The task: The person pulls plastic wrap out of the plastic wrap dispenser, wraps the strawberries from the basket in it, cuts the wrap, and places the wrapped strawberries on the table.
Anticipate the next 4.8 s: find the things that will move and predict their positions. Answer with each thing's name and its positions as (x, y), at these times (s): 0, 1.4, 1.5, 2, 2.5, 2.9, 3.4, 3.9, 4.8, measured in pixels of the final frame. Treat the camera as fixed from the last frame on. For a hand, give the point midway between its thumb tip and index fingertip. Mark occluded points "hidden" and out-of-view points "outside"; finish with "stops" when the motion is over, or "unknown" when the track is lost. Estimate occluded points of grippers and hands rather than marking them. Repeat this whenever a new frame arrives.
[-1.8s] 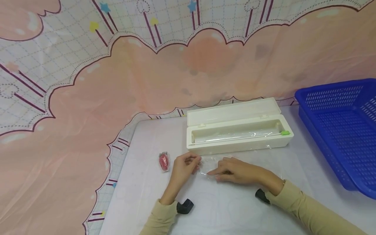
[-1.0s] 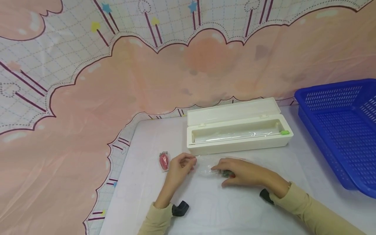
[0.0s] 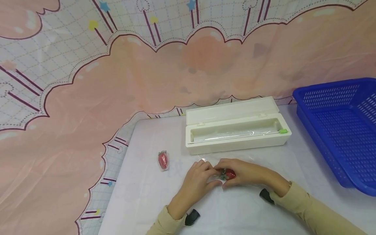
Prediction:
right hand: (213, 180) (231, 167) (232, 166) (234, 166) (226, 178) (225, 180) (226, 180) (226, 176) (225, 175)

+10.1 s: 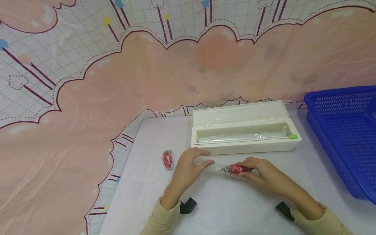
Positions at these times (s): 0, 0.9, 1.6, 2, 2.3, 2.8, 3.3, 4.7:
red strawberry with green leaves: (236, 169) (232, 156) (229, 153) (229, 154) (229, 157) (231, 163) (234, 168) (234, 161)
sheet of clear plastic wrap: (235, 169) (232, 156) (229, 153) (229, 154) (229, 157) (231, 163) (234, 169) (233, 163)
left hand: (208, 158) (218, 158) (226, 151) (226, 152) (227, 155) (229, 161) (231, 166) (230, 156)
right hand: (232, 171) (229, 159) (226, 155) (227, 156) (233, 152) (232, 150) (231, 154) (234, 152)

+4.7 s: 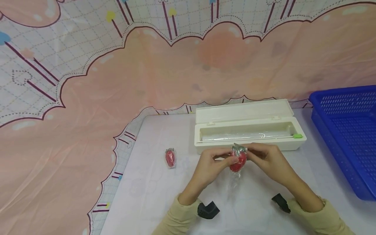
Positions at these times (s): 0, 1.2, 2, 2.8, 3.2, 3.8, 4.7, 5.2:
red strawberry with green leaves: (238, 160) (234, 156) (236, 156) (236, 152) (236, 153) (233, 152) (238, 158) (241, 159)
sheet of clear plastic wrap: (237, 163) (235, 160) (237, 159) (236, 152) (236, 153) (234, 152) (240, 155) (241, 158)
left hand: (234, 155) (229, 151) (231, 152) (230, 147) (229, 152) (227, 150) (234, 156) (235, 157)
right hand: (238, 151) (234, 151) (232, 157) (233, 151) (236, 152) (240, 150) (236, 149) (239, 147)

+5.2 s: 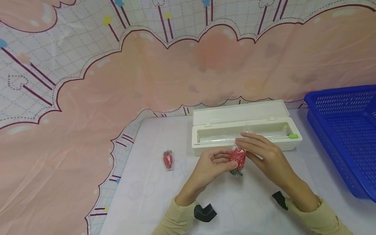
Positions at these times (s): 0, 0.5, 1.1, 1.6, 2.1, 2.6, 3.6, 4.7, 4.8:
red strawberry with green leaves: (237, 159) (236, 155) (235, 152) (237, 152) (236, 153) (236, 154) (234, 149) stops
sheet of clear plastic wrap: (237, 158) (236, 155) (235, 152) (237, 152) (236, 153) (236, 154) (234, 149) stops
left hand: (232, 157) (231, 154) (231, 152) (231, 153) (231, 153) (231, 155) (226, 148) stops

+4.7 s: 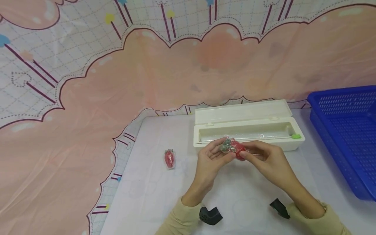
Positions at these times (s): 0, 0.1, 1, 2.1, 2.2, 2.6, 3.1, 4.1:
red strawberry with green leaves: (236, 149) (235, 149) (235, 153) (234, 152) (232, 153) (225, 154) (204, 160) (190, 167)
sheet of clear plastic wrap: (236, 149) (235, 149) (235, 153) (234, 152) (232, 153) (225, 154) (204, 160) (190, 167)
left hand: (227, 146) (228, 145) (228, 147) (229, 150) (227, 150) (219, 152) (199, 158) (185, 163)
right hand: (236, 150) (236, 150) (235, 151) (234, 151) (232, 152) (230, 153) (237, 156) (245, 161)

